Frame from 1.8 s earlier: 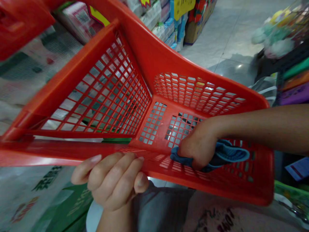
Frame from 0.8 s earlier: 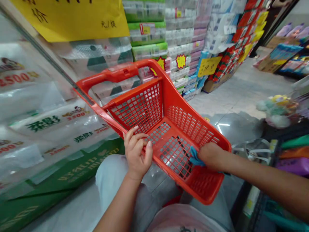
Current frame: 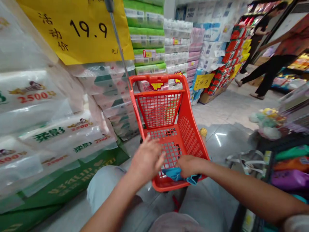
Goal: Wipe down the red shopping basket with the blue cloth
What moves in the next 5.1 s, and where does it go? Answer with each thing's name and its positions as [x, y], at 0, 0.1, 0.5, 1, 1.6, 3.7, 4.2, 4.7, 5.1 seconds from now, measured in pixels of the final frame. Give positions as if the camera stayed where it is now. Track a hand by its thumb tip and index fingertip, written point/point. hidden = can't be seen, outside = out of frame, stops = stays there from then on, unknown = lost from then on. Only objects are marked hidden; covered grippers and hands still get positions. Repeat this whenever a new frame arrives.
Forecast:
red shopping basket cart: [166, 129] [167, 128] [168, 129] [162, 132] [162, 133] [156, 136] [159, 140] [157, 142] [155, 143]
blue cloth: [182, 176] [180, 177] [182, 187] [176, 180] [170, 173] [181, 157] [195, 153] [199, 149] [207, 150]
left hand: [162, 153]/[162, 152] [174, 177]/[167, 175] [152, 172]/[146, 182] [134, 175]/[136, 178] [147, 187]/[142, 193] [132, 177]/[133, 188] [160, 187]/[163, 178] [159, 184]/[162, 177] [157, 182]/[162, 175]

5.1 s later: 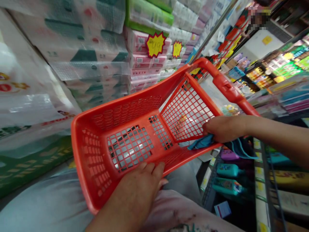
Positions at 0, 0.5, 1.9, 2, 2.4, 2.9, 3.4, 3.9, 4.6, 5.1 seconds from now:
red shopping basket cart: [154, 132] [160, 129] [168, 123] [167, 123] [165, 125] [166, 121] [165, 127] [164, 129] [165, 128] [167, 127]
blue cloth: [215, 143] [223, 137] [218, 79] [210, 73] [192, 72] [199, 91] [217, 111] [196, 95] [175, 94] [188, 119]
left hand: [161, 181]/[164, 171] [158, 179]/[159, 171] [189, 161]/[192, 157] unknown
right hand: [219, 138]/[219, 145] [241, 144]/[223, 131] [221, 72]/[214, 69] [216, 67]/[212, 64] [196, 62]/[193, 56] [202, 86]/[197, 84] [226, 116]/[218, 115] [192, 107]/[189, 107] [180, 104]/[179, 107] [187, 122]/[188, 124]

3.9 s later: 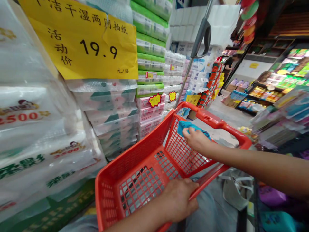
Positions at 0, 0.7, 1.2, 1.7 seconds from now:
red shopping basket cart: [167, 164] [168, 163] [170, 162] [171, 159]
blue cloth: [189, 130] [174, 131] [191, 151] [187, 176]
left hand: [197, 203]/[201, 196] [199, 204]/[203, 195] [202, 202]/[203, 193] [204, 203]/[201, 196]
right hand: [189, 140]/[188, 140] [179, 138]/[180, 141] [190, 154]/[192, 156] [177, 167]/[178, 163]

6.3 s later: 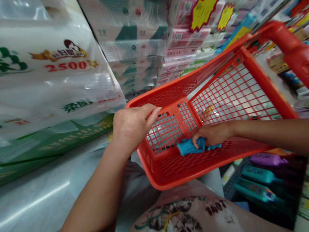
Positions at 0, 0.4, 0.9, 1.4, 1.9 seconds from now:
red shopping basket cart: [203, 113] [206, 118] [218, 117] [236, 126] [223, 123]
blue cloth: hidden [207, 142] [160, 154] [147, 150] [154, 158]
left hand: [159, 110]/[154, 111] [158, 110]/[154, 112] [157, 109]/[154, 110] [124, 127]/[134, 117] [124, 120]/[130, 108]

